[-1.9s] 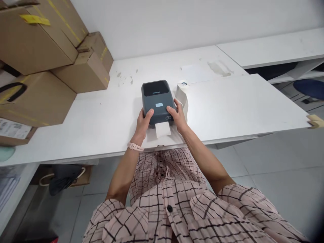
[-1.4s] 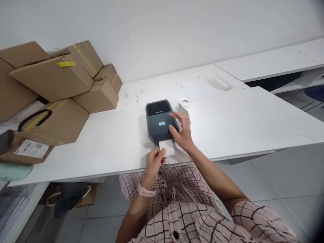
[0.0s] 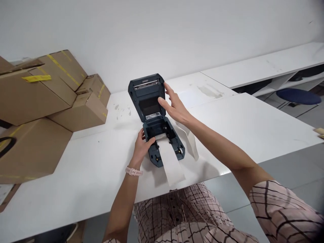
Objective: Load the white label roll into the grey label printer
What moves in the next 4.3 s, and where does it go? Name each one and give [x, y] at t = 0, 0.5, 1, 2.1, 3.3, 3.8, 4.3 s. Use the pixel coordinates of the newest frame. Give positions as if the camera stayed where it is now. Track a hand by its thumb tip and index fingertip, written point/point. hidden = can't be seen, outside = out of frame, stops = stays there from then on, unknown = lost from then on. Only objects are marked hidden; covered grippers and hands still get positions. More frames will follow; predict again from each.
small white paper roll with black core: [160, 137] [161, 138] [164, 137] [202, 132] stops
large white label roll: [183, 116] [183, 116] hidden [183, 116] [158, 135] stops
left hand: [155, 136]/[145, 127] [152, 138]/[147, 127] [152, 137]/[146, 126] [149, 136]/[143, 128] [151, 139]/[146, 126] [152, 139]/[150, 126] [157, 143]/[151, 133]
right hand: [159, 100]/[161, 83] [163, 134]/[159, 139] [174, 144]/[160, 142] [186, 123]/[178, 113] [161, 141]/[154, 132] [161, 168]/[157, 149] [164, 179]/[157, 151]

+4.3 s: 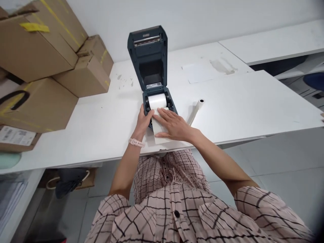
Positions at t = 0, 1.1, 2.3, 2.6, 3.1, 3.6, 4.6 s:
grey label printer: [154, 89] [158, 103] [158, 104] [156, 99] [157, 101] [155, 98] [152, 82]
left hand: [154, 109]/[149, 101] [151, 106]/[150, 100] [166, 130]/[163, 137] [144, 126]/[147, 131] [144, 117]/[142, 108] [148, 114]/[145, 96] [141, 94]/[136, 89]
right hand: [155, 138]/[152, 116] [171, 102]/[178, 91] [169, 108]/[176, 94] [160, 117]/[154, 107] [179, 106]/[175, 96] [181, 105]/[176, 97] [160, 63]/[168, 41]

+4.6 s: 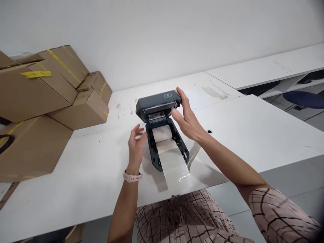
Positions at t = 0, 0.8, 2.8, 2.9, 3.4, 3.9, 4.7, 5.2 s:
grey label printer: [163, 130] [160, 124] stops
small white paper roll with black core: [209, 133] [209, 133] [246, 132] [233, 138] [161, 139] stops
left hand: [146, 131]/[140, 124] [153, 140]/[147, 131] [154, 141]/[148, 131] [153, 142]/[148, 131] [154, 141]/[148, 131] [156, 141]/[149, 131] stops

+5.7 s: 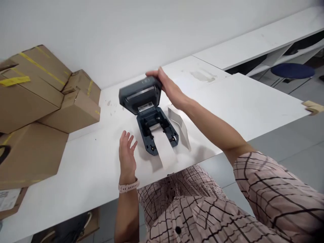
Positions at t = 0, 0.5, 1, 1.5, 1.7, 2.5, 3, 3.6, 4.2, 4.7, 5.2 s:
grey label printer: [150, 116] [155, 128] [156, 130] [155, 127] [155, 127] [148, 117] [148, 116] [149, 116] [149, 115] [149, 116] [149, 118]
small white paper roll with black core: [155, 128] [155, 128] [155, 128] [155, 128] [155, 128] [155, 128] [155, 128] [156, 129] [156, 128] [203, 126] [197, 112]
left hand: [126, 136]/[126, 130] [151, 137]/[146, 130] [151, 152]/[148, 152] [163, 157]/[161, 169] [144, 153]/[146, 152] [143, 126]/[135, 122] [148, 128]/[139, 124] [145, 131]/[140, 123] stops
right hand: [158, 68]/[144, 79] [167, 133]/[171, 119] [168, 133]/[171, 120] [166, 138]/[160, 125] [158, 145]/[151, 135] [142, 71]/[138, 58] [151, 112]/[146, 116] [155, 126]/[153, 129] [158, 132]/[150, 130] [205, 134]/[193, 136] [201, 115]/[195, 112]

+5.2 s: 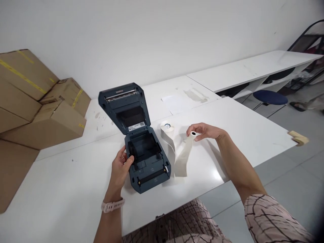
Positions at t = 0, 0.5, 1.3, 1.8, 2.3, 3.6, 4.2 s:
grey label printer: [140, 138] [139, 138] [141, 139] [139, 139] [136, 137] [137, 155] [144, 160]
small white paper roll with black core: [193, 136] [186, 136] hidden hidden [183, 140] stops
large white label roll: [167, 130] [167, 130] [167, 124] [146, 148] [144, 146] stops
left hand: [134, 154]/[127, 145] [135, 154]/[127, 146] [134, 156]/[131, 144] [134, 157]/[131, 144] [133, 157]/[131, 144] [133, 179]/[120, 163] [139, 172]/[131, 155]
right hand: [196, 142]/[191, 136] [187, 141]/[181, 138] [167, 136]/[156, 123] [146, 158]/[141, 147] [149, 194]/[141, 171] [153, 107]/[140, 107] [160, 162]/[164, 141]

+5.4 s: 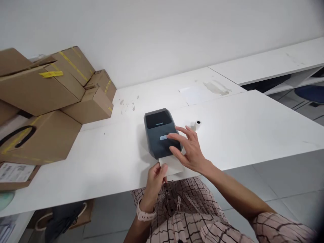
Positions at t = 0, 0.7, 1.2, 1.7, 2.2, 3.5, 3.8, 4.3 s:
grey label printer: [162, 134] [161, 133] [161, 128] [158, 118] stops
small white paper roll with black core: [197, 125] [197, 125] [197, 125] hidden hidden [198, 125] [159, 129] [159, 131]
large white label roll: [161, 127] [161, 127] [161, 127] [161, 127] [160, 129] [177, 113] stops
left hand: [167, 164]/[165, 174] [148, 150]/[145, 140] [139, 139]/[141, 126] [153, 133]/[146, 126] [150, 135]/[150, 126] [151, 135]/[149, 126] [151, 135]/[149, 126] [154, 134]/[149, 125]
right hand: [172, 147]/[168, 135] [179, 150]/[180, 131] [177, 134]/[176, 113] [153, 83]/[159, 59] [161, 136]/[147, 120] [197, 130]/[189, 122] [159, 133]/[157, 131] [163, 142]/[160, 142]

